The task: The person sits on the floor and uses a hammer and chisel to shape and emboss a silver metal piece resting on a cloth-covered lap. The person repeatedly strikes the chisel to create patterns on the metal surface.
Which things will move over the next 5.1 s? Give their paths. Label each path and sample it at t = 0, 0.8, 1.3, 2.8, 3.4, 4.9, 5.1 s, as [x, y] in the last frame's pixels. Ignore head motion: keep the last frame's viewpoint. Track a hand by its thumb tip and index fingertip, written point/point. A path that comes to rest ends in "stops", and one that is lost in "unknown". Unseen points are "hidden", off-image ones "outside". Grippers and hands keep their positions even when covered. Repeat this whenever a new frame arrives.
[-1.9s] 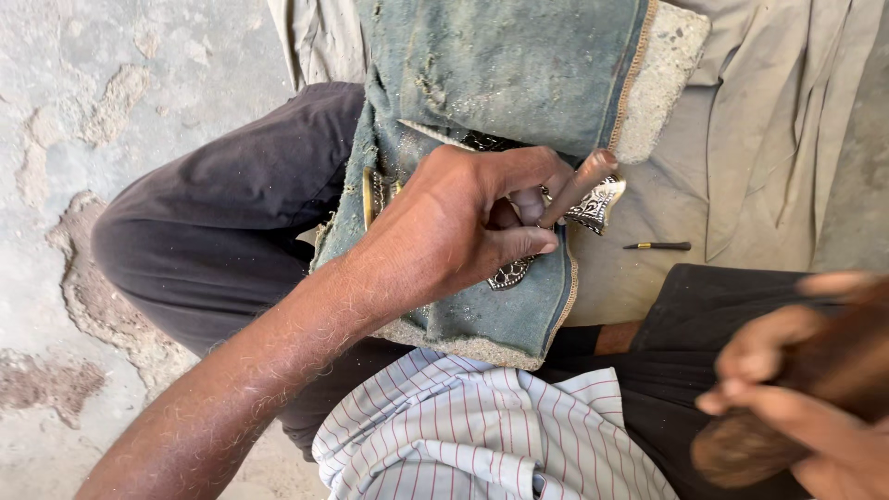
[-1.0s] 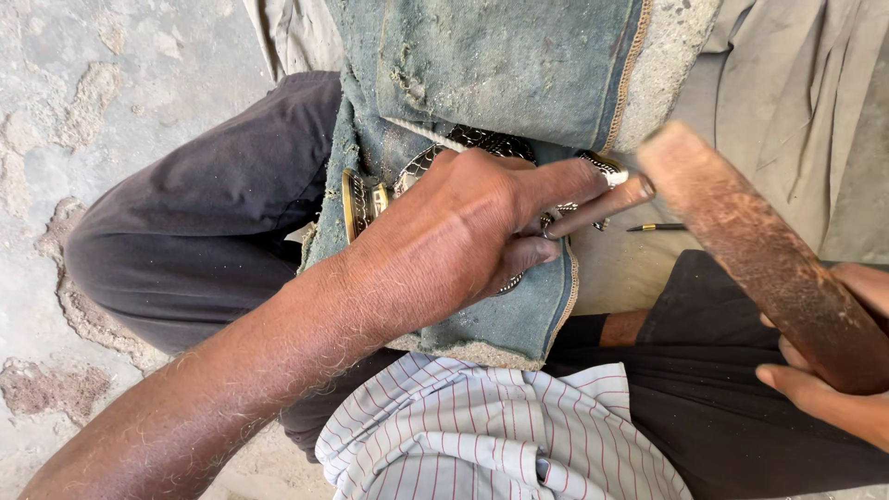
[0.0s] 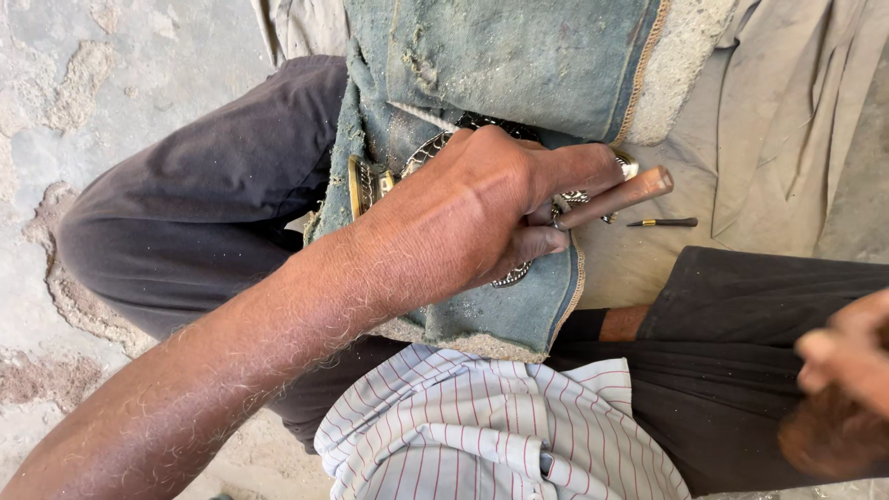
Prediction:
metal chisel: [614, 199] [623, 222] [590, 195] [596, 222] [593, 217] [574, 236] [571, 235]
wooden stick mallet: [847, 410] [814, 291] [847, 377] [783, 166] [854, 269] [771, 202] [752, 212]
left hand: [567, 252]/[622, 161] [571, 271]/[647, 186] [556, 256]/[587, 174] [552, 279]/[598, 196] [549, 278]/[585, 198] [544, 284]/[575, 220] [535, 287]/[572, 212]
right hand: [774, 353]/[809, 359] [776, 385]/[799, 373] [793, 335]/[795, 321] [760, 272]/[782, 225] [773, 280]/[798, 242] [766, 302]/[787, 260] [754, 291]/[777, 274]

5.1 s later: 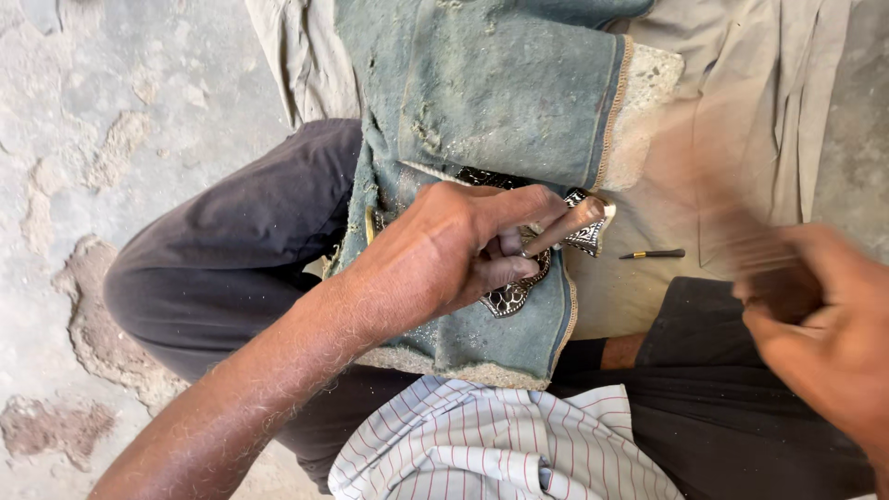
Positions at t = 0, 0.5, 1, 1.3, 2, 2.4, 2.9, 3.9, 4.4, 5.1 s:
metal chisel: [564, 228] [563, 222] [553, 222] [548, 221] [536, 212] [531, 214] [542, 219] [535, 198] [530, 200] [533, 211]
wooden stick mallet: [729, 215] [791, 154] [791, 212] [773, 230] [725, 192] [783, 203] [796, 255] [765, 403] [777, 330] [775, 292]
left hand: [536, 276]/[564, 208] [529, 273]/[555, 208] [523, 269]/[552, 197] [516, 271]/[545, 202] [507, 259]/[540, 182] [503, 261]/[548, 182] [502, 266]/[557, 182] [505, 250]/[530, 182] [500, 256]/[528, 181] [506, 261]/[543, 180]
right hand: [741, 288]/[757, 269] [705, 257]/[715, 238] [690, 230]/[717, 178] [689, 232]/[703, 214] [687, 268]/[706, 234] [691, 277]/[719, 240] [703, 307]/[712, 274] [704, 351]/[727, 350] [703, 351]/[726, 338] [700, 352]/[727, 327]

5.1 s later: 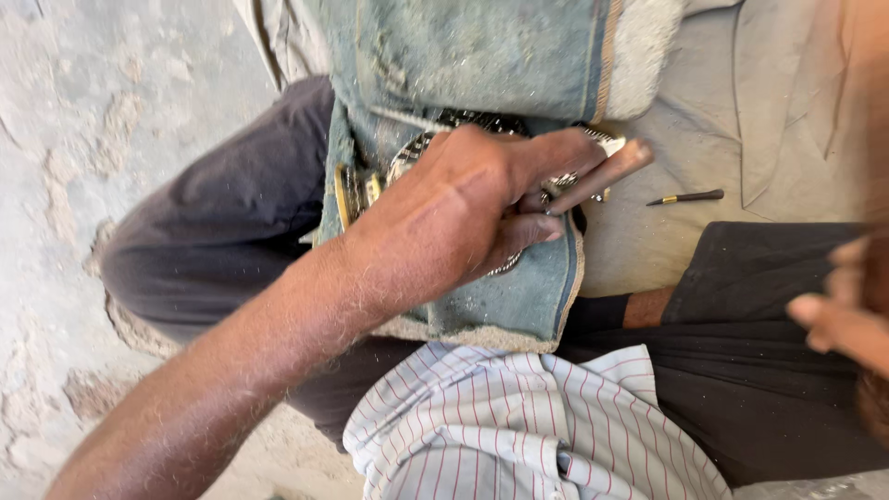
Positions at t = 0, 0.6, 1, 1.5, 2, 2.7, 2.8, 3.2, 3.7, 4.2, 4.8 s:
metal chisel: [599, 179] [603, 194] [601, 181] [598, 185] [596, 187] [595, 191] [594, 193] [582, 206] [506, 239] [434, 270] [581, 154]
wooden stick mallet: [872, 243] [769, 242] [833, 214] [773, 229] [770, 219] [823, 226] [756, 253] [714, 260] [710, 169] [797, 236] outside
left hand: [568, 234]/[611, 145] [562, 241]/[613, 153] [560, 234]/[604, 148] [550, 236]/[598, 156] [552, 240]/[601, 153] [548, 240]/[600, 152] [549, 240]/[603, 154] [552, 245]/[604, 184] unknown
right hand: [773, 311]/[808, 283] [779, 356]/[799, 342] [787, 333]/[807, 295] [775, 334]/[805, 326] [770, 336]/[802, 332] [761, 347]/[787, 327] [759, 348]/[785, 328] [702, 313]/[730, 288] [645, 242]/[674, 212] [703, 288]/[735, 255] [831, 339]/outside

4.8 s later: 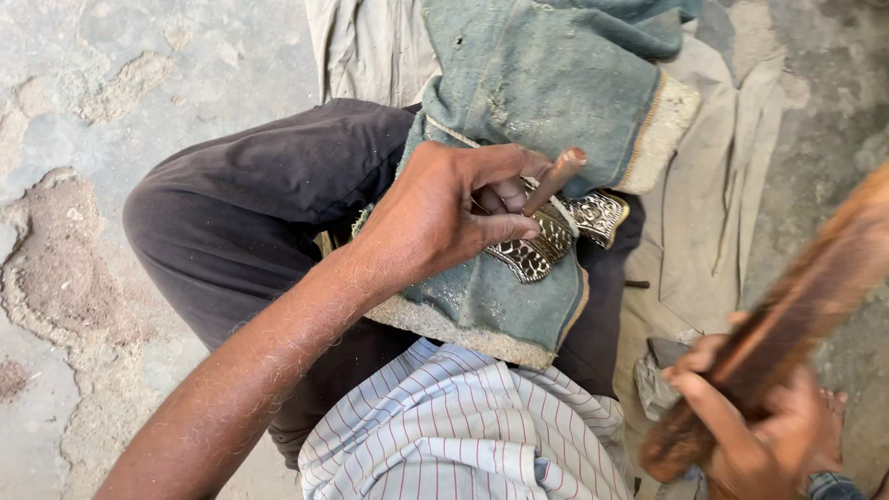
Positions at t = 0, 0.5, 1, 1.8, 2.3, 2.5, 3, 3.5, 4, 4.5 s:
metal chisel: [553, 183] [563, 237] [571, 262] [574, 270] [571, 273] [573, 285] [570, 273] [562, 271] [557, 262] [568, 273]
wooden stick mallet: [785, 317] [769, 404] [730, 334] [704, 343] [765, 344] [777, 389] [776, 396] [764, 363] [763, 414] [762, 398]
left hand: [534, 237]/[547, 176] [534, 280]/[580, 218] [533, 293]/[582, 231] [532, 291]/[585, 243] [534, 293]/[588, 249] [548, 287]/[583, 258] [533, 290]/[583, 247] [530, 295]/[568, 253] [525, 298]/[555, 247] [550, 312]/[577, 263]
right hand: [691, 374]/[732, 335] [678, 402]/[702, 383] [678, 400]/[709, 378] [684, 407]/[705, 396] [680, 407]/[707, 398] [688, 407]/[712, 413] [691, 399]/[719, 411] [675, 400]/[693, 390] [707, 397]/[734, 398] [699, 404]/[703, 374]

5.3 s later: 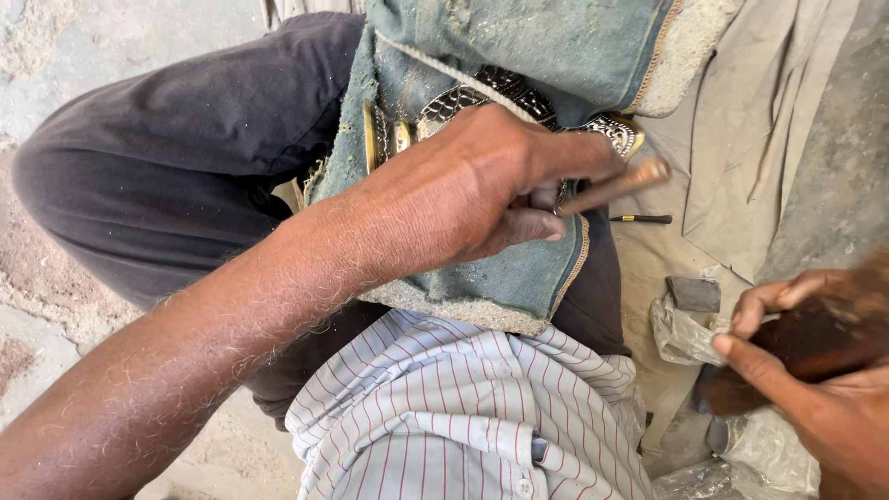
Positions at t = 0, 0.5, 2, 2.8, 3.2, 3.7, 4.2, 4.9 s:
metal chisel: [614, 187] [604, 169] [626, 205] [619, 203] [618, 206] [622, 204] [621, 202] [619, 191]
wooden stick mallet: [827, 340] [841, 177] [861, 288] [771, 255] [774, 252] [840, 290] [752, 248] [838, 300]
left hand: [561, 236]/[627, 159] [565, 228]/[595, 147] [574, 248]/[643, 176] [560, 247]/[635, 177] [561, 248]/[630, 189] [566, 250]/[631, 187] [559, 240]/[642, 182] [560, 237]/[632, 161]
right hand: [744, 336]/[790, 300] [834, 287]/[848, 302] [772, 306]/[795, 291] [764, 304]/[805, 271] [765, 305]/[791, 286] [755, 307]/[773, 294] [733, 305]/[755, 279] [759, 296]/[775, 297]

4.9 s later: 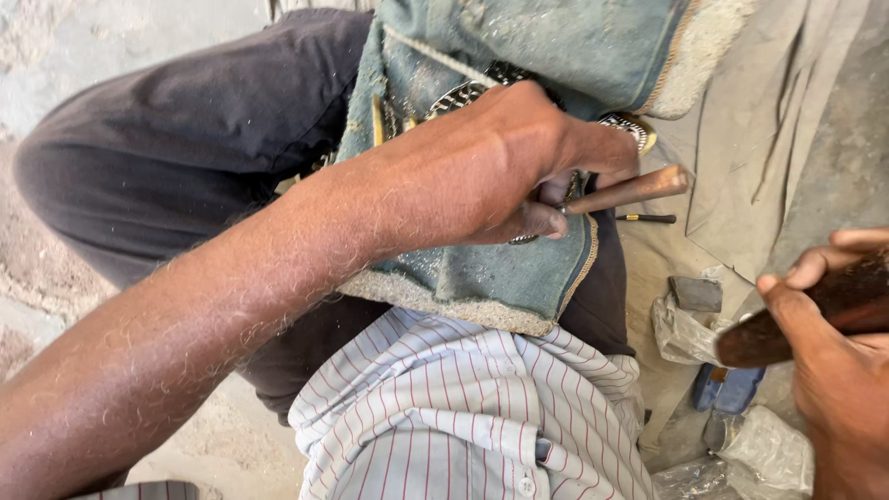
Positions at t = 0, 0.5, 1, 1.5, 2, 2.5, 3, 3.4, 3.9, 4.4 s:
metal chisel: [625, 192] [626, 197] [613, 209] [609, 171] [613, 202] [615, 205] [617, 204] [618, 203] stops
wooden stick mallet: [840, 303] [778, 245] [792, 256] [818, 342] [738, 294] [816, 293] [775, 289] [810, 286] [770, 275] [848, 324]
left hand: [564, 237]/[639, 161] [565, 235]/[647, 160] [566, 246]/[641, 179] [549, 221]/[624, 144] [554, 242]/[646, 180] [552, 238]/[656, 183] [551, 235]/[648, 181] [550, 231]/[639, 181] [549, 227]/[626, 179] [556, 234]/[642, 175]
right hand: [761, 298]/[777, 299] [760, 289]/[797, 267] [764, 311]/[801, 301] [742, 305]/[792, 288] [713, 364]/[750, 343] [699, 352]/[738, 336] [706, 347]/[735, 338] [702, 348]/[733, 332] [707, 335]/[739, 315] [724, 356]/[759, 333]

